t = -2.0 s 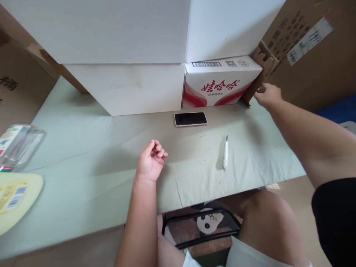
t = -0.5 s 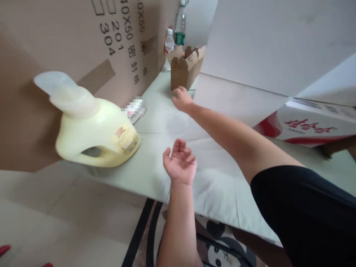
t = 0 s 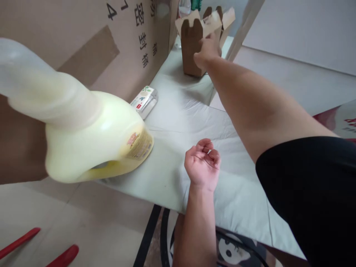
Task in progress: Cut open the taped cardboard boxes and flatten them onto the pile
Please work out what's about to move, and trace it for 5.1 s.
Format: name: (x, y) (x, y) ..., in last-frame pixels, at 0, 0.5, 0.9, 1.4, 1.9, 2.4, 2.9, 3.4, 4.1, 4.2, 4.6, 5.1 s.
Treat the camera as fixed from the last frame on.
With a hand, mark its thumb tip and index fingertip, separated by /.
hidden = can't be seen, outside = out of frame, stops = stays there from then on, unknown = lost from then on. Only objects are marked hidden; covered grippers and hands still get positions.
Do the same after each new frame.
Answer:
brown cardboard box with clear tape: (201, 43) (203, 43) (203, 45) (213, 117) outside outside outside outside outside outside (339, 201) outside
left hand: (195, 145)/(204, 143) (183, 147)/(192, 145) (181, 147)/(190, 145) (160, 164)/(163, 164) (291, 165)/(270, 141) (343, 200)/(311, 174) (309, 170)/(308, 164) (293, 156)/(273, 154) (298, 165)/(263, 139) (300, 166)/(266, 138) (305, 166)/(276, 142) (304, 186)/(288, 159)
right hand: (196, 55)/(203, 50) (193, 53)/(199, 46) (195, 60)/(196, 54) (254, 150)/(235, 135) outside outside outside outside outside outside outside/(348, 200) (352, 216)/(333, 201)

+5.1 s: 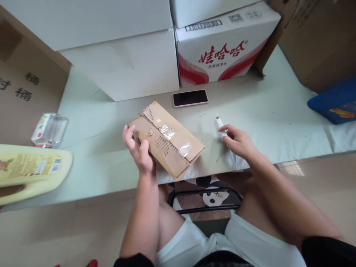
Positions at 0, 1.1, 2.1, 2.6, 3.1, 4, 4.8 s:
brown cardboard box with clear tape: (167, 139) (178, 131) (183, 131) (174, 130) (157, 128) (186, 133) (194, 131)
white utility knife: (221, 128) (233, 171) (244, 174) (228, 128) (230, 121) stops
left hand: (145, 141)/(134, 127) (201, 163)/(195, 157) (201, 169)/(194, 159) (178, 168)/(168, 153) (130, 151)/(131, 142) (150, 143)/(153, 141) (162, 150)/(168, 146)
right hand: (223, 138)/(217, 133) (220, 169)/(215, 164) (234, 165)/(225, 164) (217, 138)/(223, 122) (216, 137)/(220, 126) (208, 177)/(198, 158) (224, 125)/(221, 130)

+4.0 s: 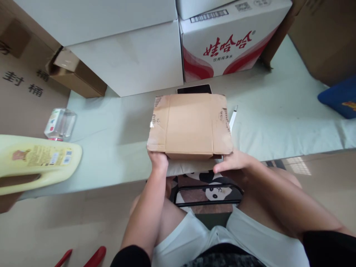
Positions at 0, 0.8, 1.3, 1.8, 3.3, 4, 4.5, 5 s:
brown cardboard box with clear tape: (190, 126) (197, 125) (191, 147) (186, 145) (319, 23) (307, 17) (311, 6) (314, 18)
left hand: (154, 136)/(157, 134) (166, 143)/(171, 140) unknown
right hand: (212, 168)/(202, 151) (228, 119)/(225, 124) (234, 126)/(228, 126) (217, 133)/(222, 134) (308, 48)/(314, 53) (257, 70)/(283, 50) (277, 50)/(280, 49) (261, 71)/(277, 61)

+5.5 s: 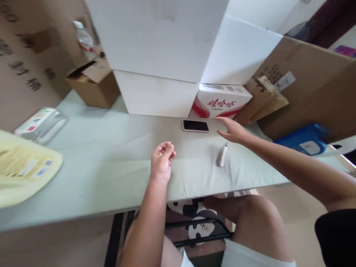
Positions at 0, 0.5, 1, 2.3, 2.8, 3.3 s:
brown cardboard box with perforated seam: (95, 83) (98, 86) (93, 102) (183, 152) (191, 128) (187, 150)
left hand: (175, 145)/(168, 144) (139, 152)/(140, 146) (107, 158)/(101, 154) unknown
right hand: (217, 131)/(214, 119) (94, 104)/(87, 86) (100, 113)/(101, 96) (223, 152)/(210, 148) (219, 162)/(213, 143) (218, 164)/(211, 159)

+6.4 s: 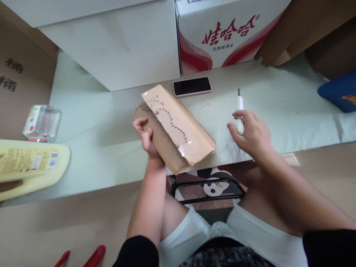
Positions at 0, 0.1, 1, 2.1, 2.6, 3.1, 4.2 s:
brown cardboard box with perforated seam: hidden (177, 127) (184, 117) (189, 128) (172, 122) (175, 115) hidden
white utility knife: (240, 113) (239, 112) (221, 111) stops

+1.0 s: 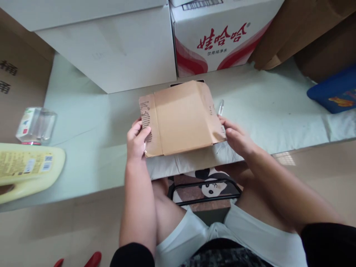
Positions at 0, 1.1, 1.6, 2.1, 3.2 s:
brown cardboard box with perforated seam: (181, 119) (186, 130) (168, 124) (171, 117) hidden
left hand: (151, 126)/(151, 123) (155, 127)/(151, 130) (134, 118)/(147, 118) (117, 116)/(136, 112) (131, 121)/(140, 122)

